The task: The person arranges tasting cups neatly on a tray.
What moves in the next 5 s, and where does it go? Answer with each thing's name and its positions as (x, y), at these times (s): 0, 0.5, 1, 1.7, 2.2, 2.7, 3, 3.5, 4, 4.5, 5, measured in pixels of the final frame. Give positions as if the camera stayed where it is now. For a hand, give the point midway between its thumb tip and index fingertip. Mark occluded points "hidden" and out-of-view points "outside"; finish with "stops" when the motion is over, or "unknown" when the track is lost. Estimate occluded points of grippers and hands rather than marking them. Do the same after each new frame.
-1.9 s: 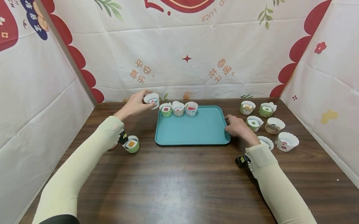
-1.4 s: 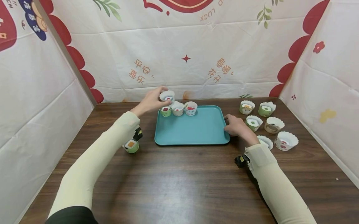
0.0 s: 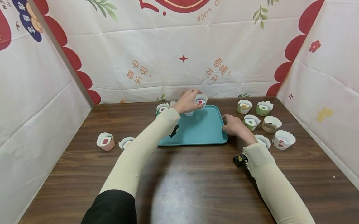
white patterned tasting cup with red-centered sample: (201, 101) (204, 101) (204, 105) (203, 108) stops
left hand: (209, 99) (212, 99) (211, 103) (209, 107) (212, 103) (204, 108) (185, 110) (152, 111) (126, 112) (117, 120) (117, 133)

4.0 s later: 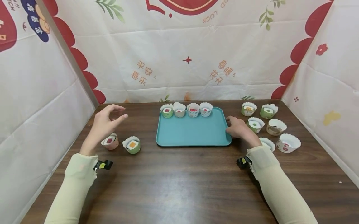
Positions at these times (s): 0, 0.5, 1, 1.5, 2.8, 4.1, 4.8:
pink tasting cup with dark red sample: (111, 142) (111, 142) (111, 142) (110, 140) (118, 125) (145, 112) (164, 112)
left hand: (131, 112) (122, 121) (122, 133) (120, 140) (124, 123) (152, 109) (172, 109)

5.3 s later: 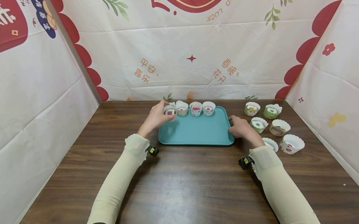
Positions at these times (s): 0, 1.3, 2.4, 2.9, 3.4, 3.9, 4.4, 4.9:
left hand: (178, 110) (176, 114) (174, 113) (173, 106) (165, 109) (151, 118) (146, 129) (144, 137)

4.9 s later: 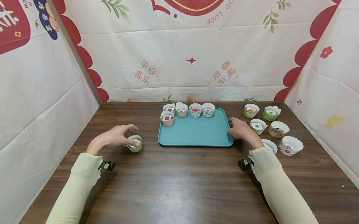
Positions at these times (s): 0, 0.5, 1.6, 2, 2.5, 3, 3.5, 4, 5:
green tasting cup with orange sample: (135, 144) (135, 143) (134, 141) (136, 135) (138, 125) (142, 121) (150, 117) (162, 114) (182, 115)
left hand: (144, 138) (144, 144) (142, 140) (144, 133) (145, 123) (151, 119) (157, 114) (169, 111) (188, 113)

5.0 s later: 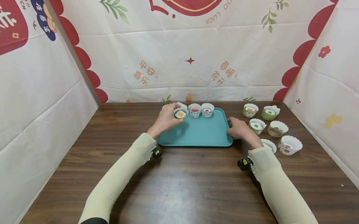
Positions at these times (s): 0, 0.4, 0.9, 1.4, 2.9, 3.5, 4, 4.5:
left hand: (188, 113) (188, 115) (188, 117) (188, 117) (183, 113) (164, 117) (164, 125) (166, 130)

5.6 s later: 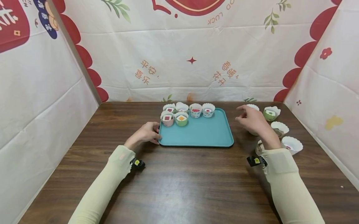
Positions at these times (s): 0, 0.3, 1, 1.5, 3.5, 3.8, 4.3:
white scalloped tasting cup with red print: (292, 146) (292, 146) (292, 146) (292, 146) hidden (290, 128) (289, 124)
right hand: (242, 114) (248, 110) (278, 113) (294, 129) unknown

